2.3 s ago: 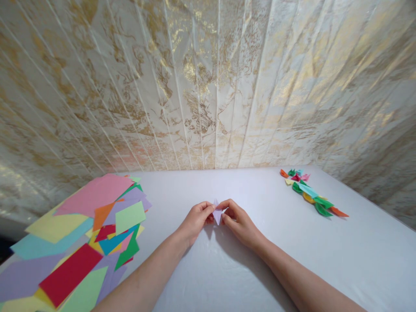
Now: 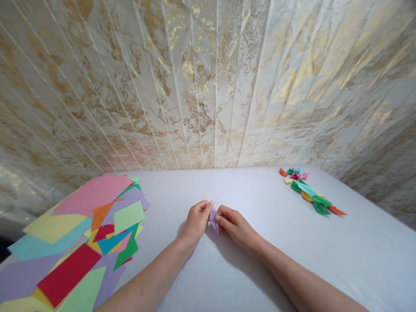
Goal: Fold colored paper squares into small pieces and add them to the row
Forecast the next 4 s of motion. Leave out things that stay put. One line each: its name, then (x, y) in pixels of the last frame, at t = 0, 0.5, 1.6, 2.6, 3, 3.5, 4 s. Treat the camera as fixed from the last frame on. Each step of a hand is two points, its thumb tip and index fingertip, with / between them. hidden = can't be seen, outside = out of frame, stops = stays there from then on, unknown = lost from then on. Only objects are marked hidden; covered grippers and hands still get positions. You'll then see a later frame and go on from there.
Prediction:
small folded lavender paper: (213, 219) (220, 209) (214, 209) (219, 207) stops
left hand: (217, 202)/(209, 216) (221, 207)/(217, 215) (216, 202)/(220, 207) (222, 209)/(218, 206) (224, 208)/(221, 210) (222, 208)/(218, 214) (224, 209)/(221, 216)
right hand: (215, 216)/(219, 225) (219, 208)/(225, 217) (228, 213)/(219, 208) (222, 207)/(225, 212) (222, 206)/(225, 211) (221, 206)/(225, 209) (221, 205)/(223, 213)

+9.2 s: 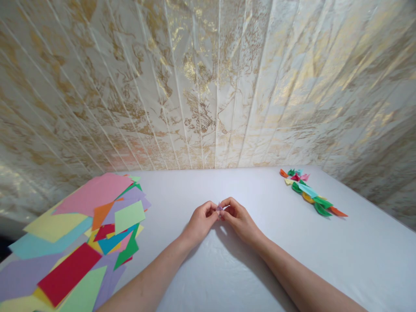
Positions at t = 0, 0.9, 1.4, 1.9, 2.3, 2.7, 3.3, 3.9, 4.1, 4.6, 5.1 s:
left hand: (222, 212)/(220, 216) (221, 211)/(222, 214) (220, 210)/(222, 213) (221, 207)/(220, 213) (222, 209)/(221, 214) (223, 210)/(221, 216) (222, 210)/(220, 215) (219, 209)/(219, 207) (219, 209)/(220, 208) (218, 206)/(218, 206) (217, 209)/(218, 205)

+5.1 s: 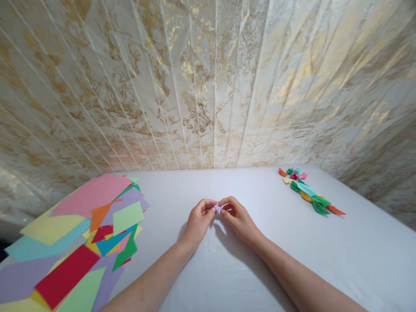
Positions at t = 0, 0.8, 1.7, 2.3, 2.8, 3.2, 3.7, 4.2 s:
left hand: (216, 209)/(217, 205) (217, 211)/(218, 207) (218, 209)/(219, 209) (218, 210)/(217, 212) (217, 210)/(218, 207) (218, 211)/(219, 209) (218, 210)/(218, 213) (218, 211)/(217, 214)

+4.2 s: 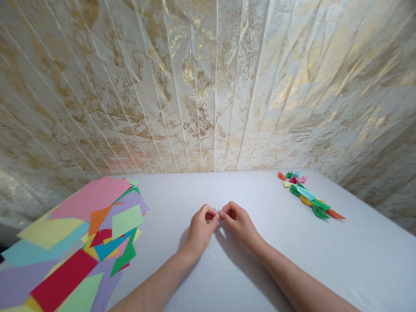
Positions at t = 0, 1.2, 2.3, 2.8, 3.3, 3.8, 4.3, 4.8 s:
right hand: (220, 213)/(223, 216) (222, 214)/(224, 217) (223, 210)/(224, 219) (221, 212)/(220, 214) (223, 210)/(224, 214) (222, 216)/(218, 213) (227, 220)/(218, 214) (227, 221)/(218, 214)

